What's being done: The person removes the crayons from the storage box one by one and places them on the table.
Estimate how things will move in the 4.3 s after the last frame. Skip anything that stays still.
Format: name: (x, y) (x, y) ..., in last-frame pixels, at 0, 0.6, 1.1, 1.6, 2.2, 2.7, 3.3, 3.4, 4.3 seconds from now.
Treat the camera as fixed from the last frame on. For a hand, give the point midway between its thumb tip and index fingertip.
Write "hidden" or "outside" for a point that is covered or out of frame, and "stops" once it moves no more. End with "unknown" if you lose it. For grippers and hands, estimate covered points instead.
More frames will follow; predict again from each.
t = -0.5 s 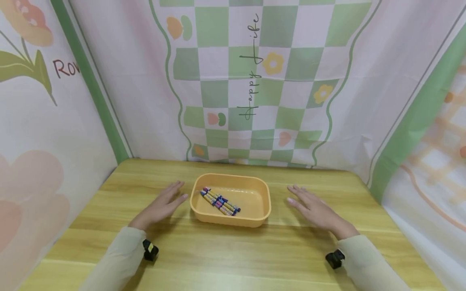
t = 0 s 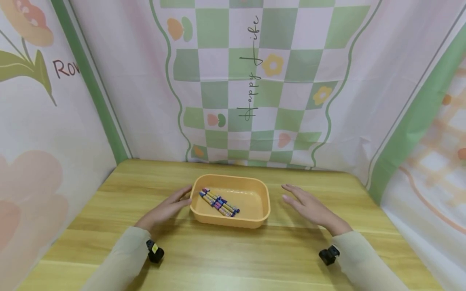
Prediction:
dark purple crayon: (230, 207) (230, 207) (230, 207) (230, 207) (230, 207) (230, 207) (232, 205) (233, 204) (274, 180)
right hand: (293, 190) (280, 181) (260, 178) (244, 179) (237, 191) (237, 200) (238, 202) (239, 202) (280, 178)

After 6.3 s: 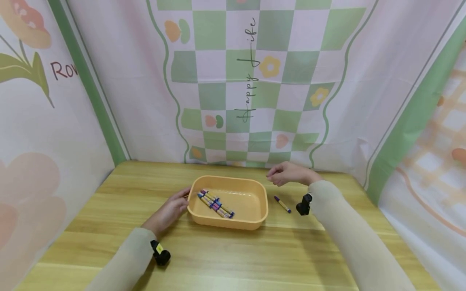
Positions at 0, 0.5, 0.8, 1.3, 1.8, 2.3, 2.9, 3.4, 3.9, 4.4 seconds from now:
blue crayon: (225, 209) (225, 209) (225, 209) (225, 209) (225, 209) (226, 210) (231, 198) (263, 182) (286, 195) (284, 204)
right hand: (278, 178) (254, 179) (242, 185) (235, 196) (233, 205) (233, 206) (239, 196) (271, 181) (294, 193) (292, 202)

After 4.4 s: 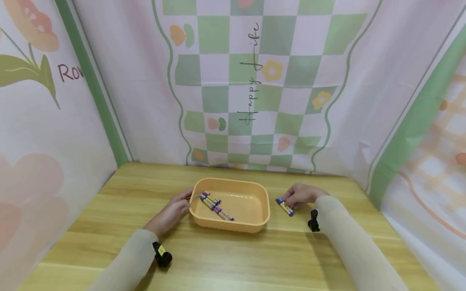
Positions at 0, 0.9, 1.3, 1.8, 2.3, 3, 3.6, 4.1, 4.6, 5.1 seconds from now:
pink crayon: (225, 213) (225, 213) (225, 213) (225, 213) (225, 213) (226, 214) (228, 213) (239, 194) (270, 188) (288, 199)
right hand: (294, 204) (284, 183) (268, 179) (245, 188) (235, 204) (232, 211) (235, 210) (246, 192) (276, 185) (296, 197)

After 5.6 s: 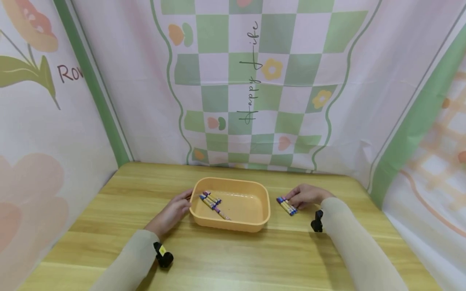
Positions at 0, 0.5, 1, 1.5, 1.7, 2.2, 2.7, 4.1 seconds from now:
violet crayon: (222, 214) (222, 214) (222, 214) (222, 214) (222, 214) (222, 214) (222, 214) (237, 192)
right hand: (297, 202) (299, 199) (291, 185) (269, 178) (258, 181) (240, 195) (231, 210) (245, 191)

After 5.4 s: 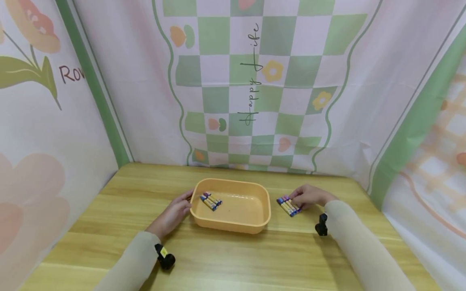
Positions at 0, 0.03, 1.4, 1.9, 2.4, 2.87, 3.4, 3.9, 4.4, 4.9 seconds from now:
pale peach crayon: (214, 198) (214, 198) (214, 198) (214, 198) (214, 198) (214, 198) (215, 198) (218, 200) (228, 189) (266, 178)
right hand: (301, 202) (301, 202) (277, 178) (244, 182) (228, 192) (225, 197) (227, 199) (231, 201) (242, 191) (281, 181)

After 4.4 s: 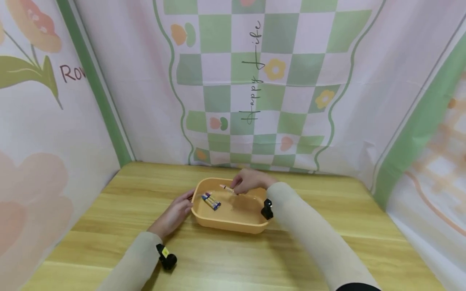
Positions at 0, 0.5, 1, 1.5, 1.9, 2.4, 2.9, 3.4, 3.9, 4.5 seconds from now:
pale peach crayon: (229, 189) (268, 177) (294, 195) (297, 204) stops
right hand: (244, 191) (283, 181) (308, 199) (310, 206) (309, 198) (283, 179) (247, 179) (227, 191) (225, 199) (225, 200)

